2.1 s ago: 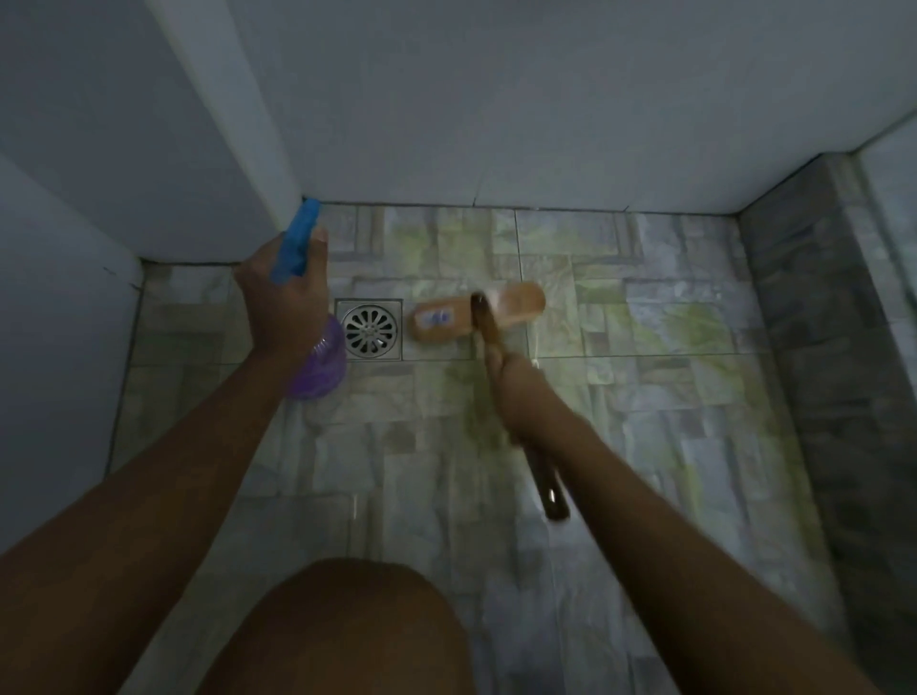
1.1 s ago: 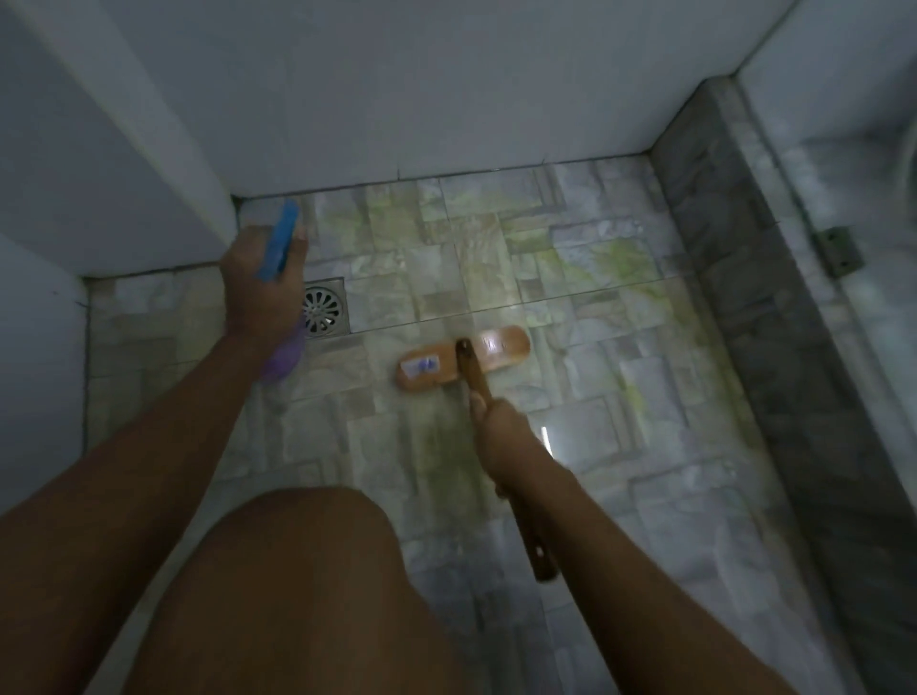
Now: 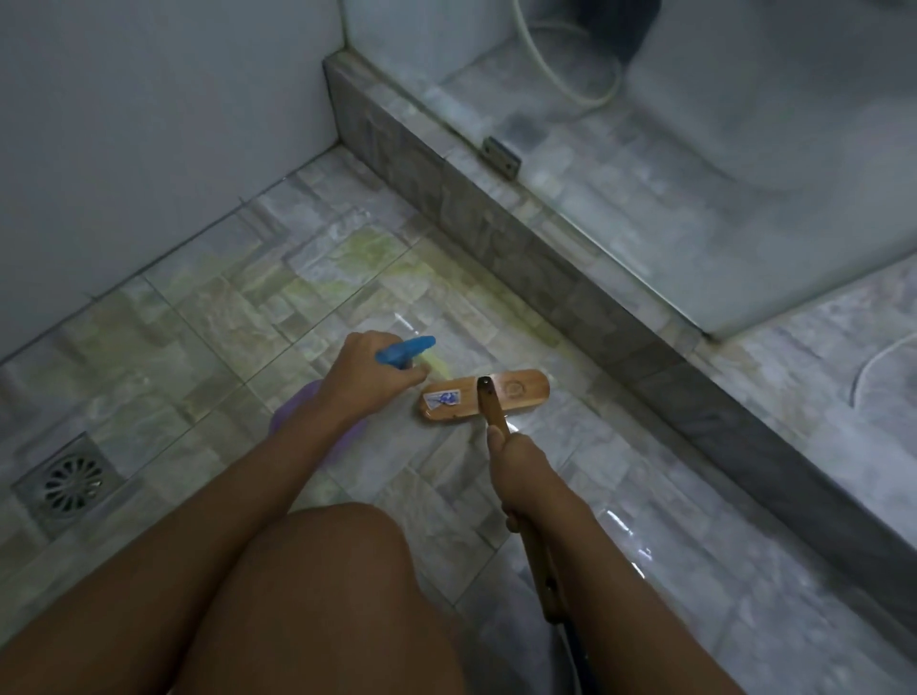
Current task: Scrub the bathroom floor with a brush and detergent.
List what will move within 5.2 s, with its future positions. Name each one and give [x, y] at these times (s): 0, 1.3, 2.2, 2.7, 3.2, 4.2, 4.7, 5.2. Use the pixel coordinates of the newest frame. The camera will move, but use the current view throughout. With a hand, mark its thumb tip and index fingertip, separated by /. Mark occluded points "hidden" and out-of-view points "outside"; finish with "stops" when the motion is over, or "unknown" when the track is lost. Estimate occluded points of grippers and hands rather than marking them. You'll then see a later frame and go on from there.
purple spray bottle with blue nozzle: [324, 407] [298, 396] [308, 370] [310, 368] [313, 367] [189, 356] stops
wooden T-shaped scrub brush: [493, 416] [428, 310] [498, 363] [494, 354] [492, 353] [344, 217] [413, 310] [341, 206]
left hand: [420, 369]/[395, 376] [293, 293]/[289, 329] [368, 288]/[344, 314] [354, 275]/[331, 310] [379, 289]/[349, 318] [142, 249]/[159, 289] [144, 261]/[161, 304] [149, 250]/[167, 287]
right hand: [492, 422]/[491, 452] [431, 316]/[438, 343] [498, 367]/[508, 398] [494, 359]/[503, 390] [493, 358]/[502, 389] [357, 250]/[358, 250] [416, 320]/[436, 348] [355, 221]/[372, 244]

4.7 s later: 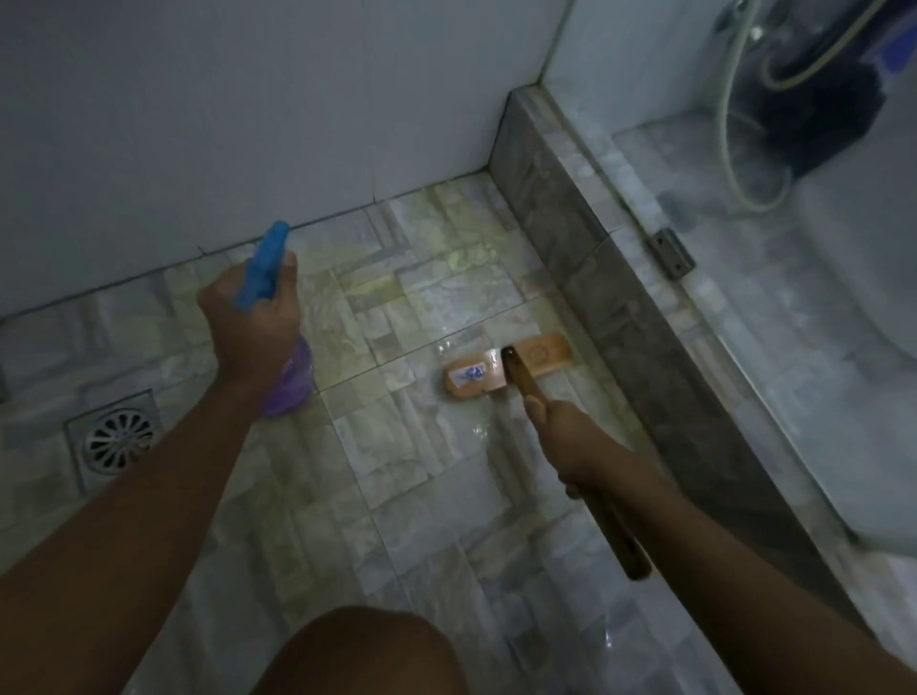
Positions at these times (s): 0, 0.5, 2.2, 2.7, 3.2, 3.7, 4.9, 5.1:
purple spray bottle with blue nozzle: [287, 368] [290, 366] [283, 370] [220, 500] [136, 495] [128, 491] [137, 482] [131, 478]
wooden T-shaped scrub brush: [523, 383] [486, 249] [434, 265] [449, 402] [380, 425] [334, 380] [293, 258] [292, 276]
left hand: [282, 252]/[279, 298] [293, 246]/[294, 285] [290, 248]/[282, 289] [293, 393]/[258, 431] [101, 367]/[112, 411] [110, 360]/[107, 408] [120, 352]/[119, 397] [96, 355]/[102, 400]
right hand: [525, 398]/[532, 430] [499, 272]/[500, 296] [441, 273]/[446, 297] [450, 412]/[467, 444] [380, 438]/[397, 468] [333, 400]/[353, 431] [301, 273]/[306, 297] [299, 283]/[314, 304]

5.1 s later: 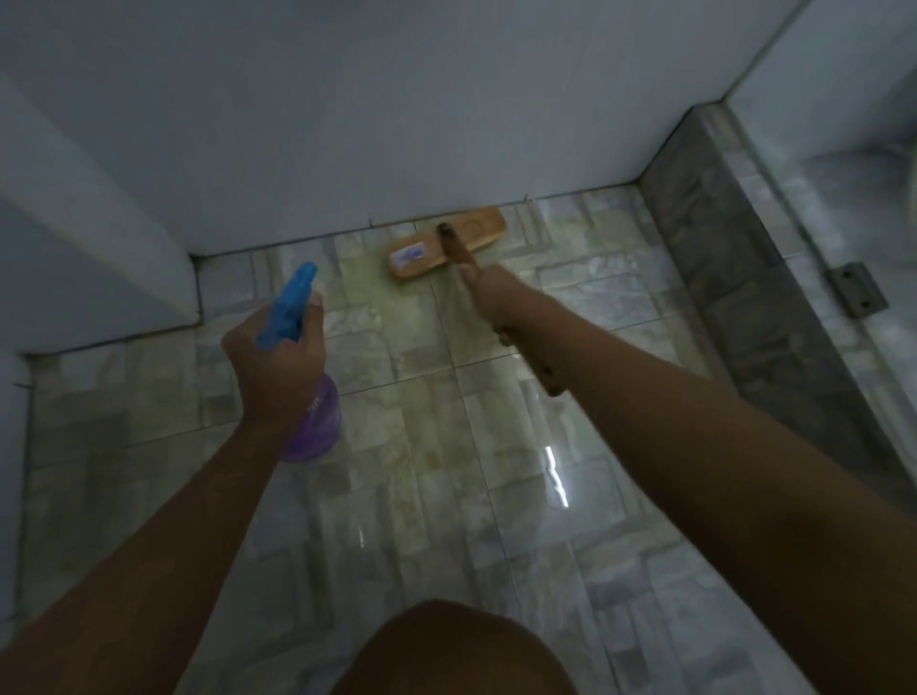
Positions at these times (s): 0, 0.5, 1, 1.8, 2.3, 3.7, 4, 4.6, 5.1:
purple spray bottle with blue nozzle: [312, 407] [316, 411] [303, 428] [98, 559] [101, 561] [576, 455] [558, 419] [562, 419] [566, 413]
wooden T-shaped scrub brush: [458, 255] [404, 282] [490, 353] [373, 293] [410, 300] [778, 545] [733, 449] [718, 416] [762, 497]
left hand: [310, 294]/[300, 335] [315, 296]/[305, 338] [330, 311]/[316, 348] [82, 425]/[76, 476] [85, 427]/[83, 472] [661, 393]/[635, 414] [628, 333]/[601, 361] [641, 327]/[600, 362] [639, 322]/[604, 356]
right hand: [465, 262]/[469, 284] [410, 308]/[415, 323] [487, 362]/[499, 395] [368, 305]/[380, 324] [407, 307]/[417, 344] [781, 555]/[766, 599] [736, 457]/[716, 490] [724, 418]/[706, 451] [769, 512]/[758, 551]

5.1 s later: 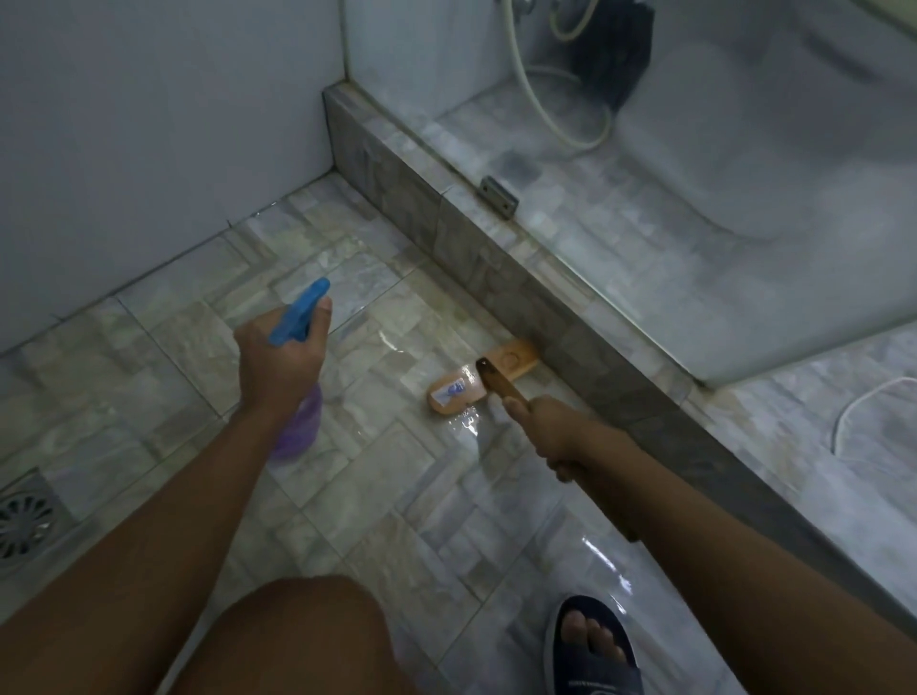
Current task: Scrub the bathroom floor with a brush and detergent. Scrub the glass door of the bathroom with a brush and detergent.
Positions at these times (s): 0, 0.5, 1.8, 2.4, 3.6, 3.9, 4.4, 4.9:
purple spray bottle with blue nozzle: [299, 410] [294, 407] [222, 405] [234, 398] [231, 452] hidden hidden hidden
wooden T-shaped scrub brush: [502, 388] [436, 334] [388, 325] [391, 326] [415, 332] outside hidden hidden
left hand: [323, 301]/[310, 344] [305, 290]/[297, 340] [205, 287]/[209, 326] [209, 283]/[220, 323] [221, 315]/[220, 372] unknown
right hand: [507, 398]/[518, 430] [439, 341]/[449, 370] [390, 333]/[402, 358] [395, 337]/[413, 368] [419, 341]/[407, 389] outside unknown

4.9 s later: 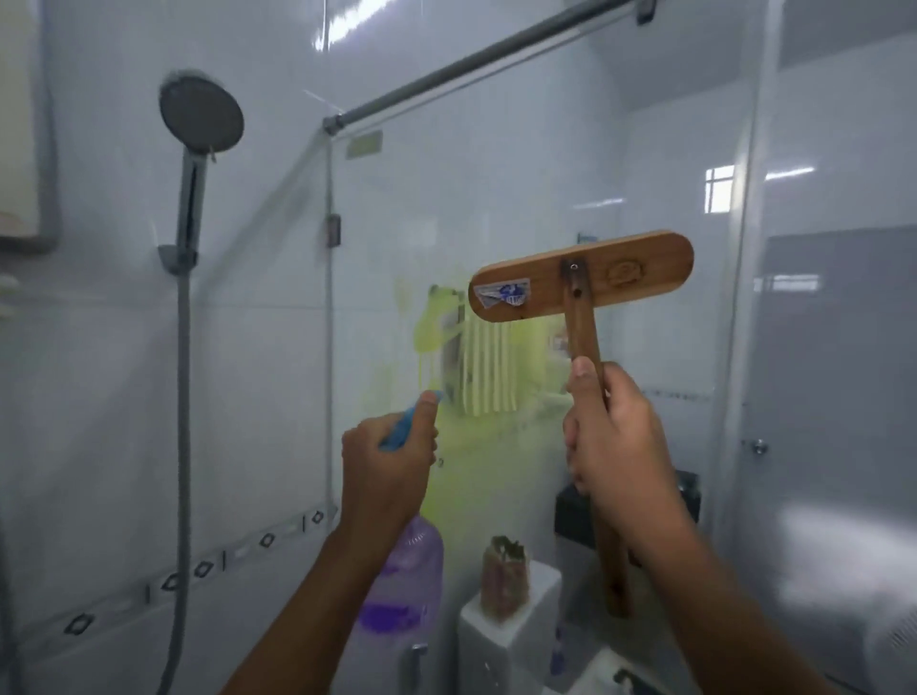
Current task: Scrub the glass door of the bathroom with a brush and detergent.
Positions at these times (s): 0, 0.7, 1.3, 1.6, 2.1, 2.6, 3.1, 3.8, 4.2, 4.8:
purple spray bottle with blue nozzle: [403, 545] [437, 439] [427, 442] [423, 436] [409, 440] [406, 450] [430, 466] [415, 438] [392, 423] [394, 452]
wooden T-shaped scrub brush: [583, 334] [586, 260] [565, 272] [556, 282] [535, 294] [570, 253] [597, 261] [578, 240] [517, 367] [516, 398]
left hand: [432, 393]/[430, 452] [468, 303]/[470, 355] [465, 307]/[469, 360] [451, 300]/[460, 351] [431, 310]/[437, 353] [431, 312]/[439, 363] [459, 328]/[459, 380] [447, 311]/[453, 362] [420, 308]/[431, 350] [418, 325]/[428, 369]
right hand: [581, 357]/[562, 386] [584, 284]/[571, 316] [561, 294]/[553, 327] [550, 306]/[544, 339] [524, 315]/[526, 338] [555, 259]/[560, 289] [587, 267]/[578, 294] [576, 246]/[563, 286] [510, 375]/[502, 404] [501, 404]/[506, 435]

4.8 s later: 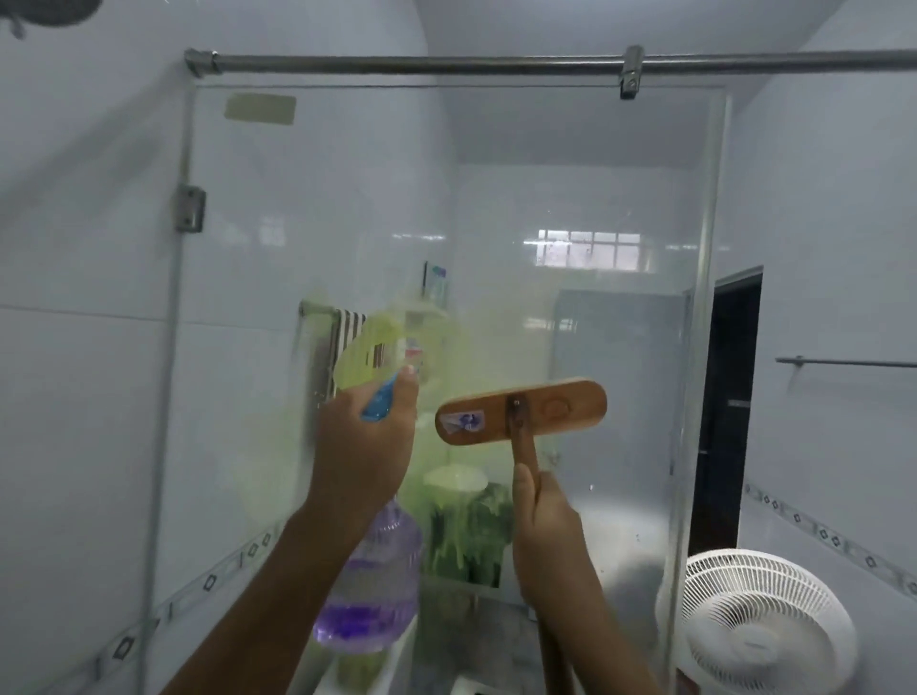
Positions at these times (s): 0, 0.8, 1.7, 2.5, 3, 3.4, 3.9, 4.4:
purple spray bottle with blue nozzle: [378, 540] [348, 541] [317, 513] [309, 516] [282, 532] [258, 555] [208, 578] [246, 540]
wooden T-shaped scrub brush: [524, 450] [509, 286] [499, 278] [485, 291] [436, 298] [374, 421] [372, 420] [414, 313]
left hand: [415, 362]/[406, 418] [391, 364]/[381, 423] [362, 333]/[355, 400] [359, 332]/[347, 399] [326, 345]/[322, 404] [293, 361]/[297, 420] [261, 372]/[258, 434] [299, 365]/[292, 429]
right hand: [519, 461]/[504, 494] [505, 288]/[494, 332] [498, 283]/[491, 324] [483, 295]/[478, 337] [432, 300]/[430, 337] [369, 429]/[374, 459] [368, 426]/[375, 457] [413, 317]/[405, 350]

